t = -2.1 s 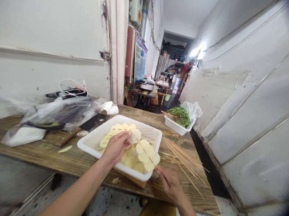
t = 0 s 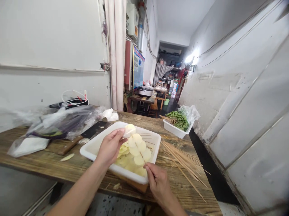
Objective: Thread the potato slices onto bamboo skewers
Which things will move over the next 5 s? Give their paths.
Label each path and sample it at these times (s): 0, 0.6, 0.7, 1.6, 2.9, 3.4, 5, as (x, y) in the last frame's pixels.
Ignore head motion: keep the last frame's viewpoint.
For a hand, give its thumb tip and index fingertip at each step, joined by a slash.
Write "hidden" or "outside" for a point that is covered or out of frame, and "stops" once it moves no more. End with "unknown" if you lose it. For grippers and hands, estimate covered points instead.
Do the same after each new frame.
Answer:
bamboo skewer full of potato slices: (139, 150) (140, 151) (141, 152) (143, 151) (140, 138) (129, 130) (124, 134)
large potato slice: (129, 130) (130, 131) (130, 132) (132, 132) (129, 126) (117, 124) hidden
left hand: (126, 130)/(127, 130) (132, 130)/(133, 129) (132, 131)/(134, 130) (137, 135)/(136, 129) (120, 141)/(122, 140) (128, 154)/(128, 158) (137, 163)/(144, 160)
right hand: (148, 168)/(142, 174) (149, 170)/(143, 172) (149, 169)/(144, 174) (150, 168)/(146, 173) (153, 150)/(150, 152) (137, 135)/(139, 139) (179, 164)/(178, 166)

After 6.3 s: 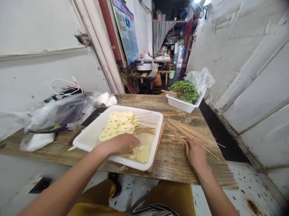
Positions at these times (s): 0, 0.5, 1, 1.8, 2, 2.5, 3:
bamboo skewer: (185, 144) (186, 143) (146, 152) (144, 149) (144, 149) (145, 150) (162, 141)
round yellow potato slice: hidden (141, 138) (132, 126) (131, 128) (131, 127) (131, 133) (155, 125)
left hand: (131, 151)/(139, 147) (139, 136)/(138, 136) (130, 126)/(131, 125) (130, 128)/(130, 131) (128, 126)/(129, 130) (129, 131)/(130, 134) (139, 145)/(141, 146)
right hand: (187, 143)/(186, 144) (189, 142)/(186, 142) (157, 168)/(148, 163) (154, 166)/(146, 160) (154, 166)/(146, 159) (154, 164)/(146, 157) (168, 154)/(163, 149)

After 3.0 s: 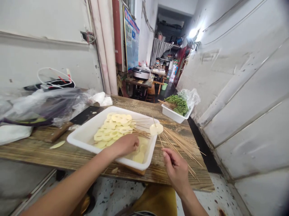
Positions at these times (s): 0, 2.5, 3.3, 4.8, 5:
bamboo skewer: (161, 143) (163, 146) (159, 151) (154, 152) (153, 151)
round yellow potato slice: (156, 129) (157, 134) (153, 140) (147, 142) (147, 141)
left hand: (136, 147)/(138, 148) (142, 148)/(142, 150) (142, 126)/(141, 125) stops
right hand: (166, 154)/(161, 150) (169, 160)/(164, 155) (167, 164)/(162, 161) (161, 162)/(156, 163) (160, 162)/(154, 161)

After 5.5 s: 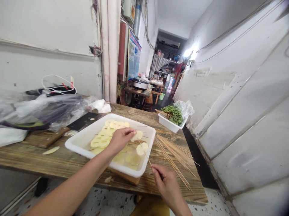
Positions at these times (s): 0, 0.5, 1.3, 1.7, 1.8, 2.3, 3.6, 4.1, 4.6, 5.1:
bamboo skewer: (148, 158) (147, 157) (147, 155) (147, 157) (147, 157) (146, 155) (147, 152) (149, 153) (158, 158) (152, 159)
round yellow potato slice: (142, 149) (142, 148) (142, 145) (142, 147) (141, 147) (141, 145) (142, 140) (142, 143) (152, 150) (145, 149)
pale potato slice: (137, 136) (138, 137) (138, 136) (138, 137) (137, 137) (137, 137) (138, 139) (137, 142) (139, 136) (139, 134)
left hand: (136, 132)/(136, 133) (138, 134)/(139, 136) (138, 133)/(137, 133) (137, 134)/(137, 134) (137, 134)/(137, 135) (135, 134)/(136, 134) (140, 138)/(140, 136) (139, 140)/(138, 140) (137, 136)/(135, 138) (138, 134)/(135, 134)
right hand: (154, 169)/(148, 169) (153, 170)/(147, 168) (152, 165)/(147, 165) (154, 170)/(149, 166) (154, 170)/(149, 165) (152, 167)/(147, 162) (151, 162)/(147, 158) (155, 164)/(150, 160) (165, 169)/(161, 167) (159, 169)/(153, 166)

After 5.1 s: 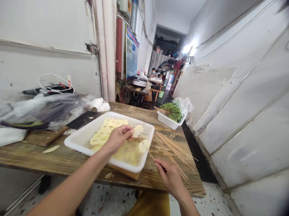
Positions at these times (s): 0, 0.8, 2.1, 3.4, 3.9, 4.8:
bamboo skewer: (151, 155) (152, 154) (163, 154) (160, 154) (154, 156) (152, 156)
round yellow potato slice: (144, 146) (146, 145) (158, 143) (155, 144) (149, 148) (147, 147)
thin translucent potato slice: hidden hidden hidden (139, 145) (139, 133) (139, 132)
left hand: (136, 131)/(134, 131) (136, 130)/(135, 130) (130, 144)/(134, 146) (141, 144)/(138, 144) (141, 134)/(140, 135) (140, 132)/(139, 134)
right hand: (157, 164)/(152, 162) (158, 164)/(152, 160) (168, 165)/(165, 160) (166, 165)/(162, 160) (162, 168)/(157, 164) (160, 165)/(154, 162)

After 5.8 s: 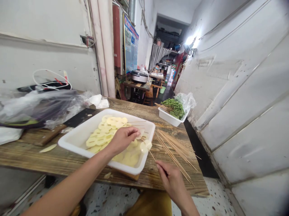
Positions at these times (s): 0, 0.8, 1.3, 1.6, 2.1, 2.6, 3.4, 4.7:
bamboo skewer: (152, 155) (149, 154) (145, 149) (146, 149) (144, 145) (141, 147) (143, 149) (158, 144)
round yellow potato slice: (146, 146) (143, 146) (141, 139) (141, 138) (137, 129) (134, 131) (141, 145) (157, 141)
thin translucent potato slice: (139, 133) (138, 134) (139, 131) (139, 131) (135, 122) (132, 123) (139, 133) (157, 130)
left hand: (140, 133)/(140, 135) (139, 134)/(137, 134) (138, 130)/(140, 130) (141, 133)/(143, 130) (142, 138)/(141, 140) (135, 127)/(139, 129) (139, 129)/(141, 127) (135, 160)/(142, 152)
right hand: (160, 167)/(153, 162) (156, 166)/(151, 162) (151, 160)/(147, 157) (151, 160)/(146, 158) (149, 159)/(144, 152) (146, 162)/(140, 155) (148, 161)/(143, 155) (161, 157)/(159, 151)

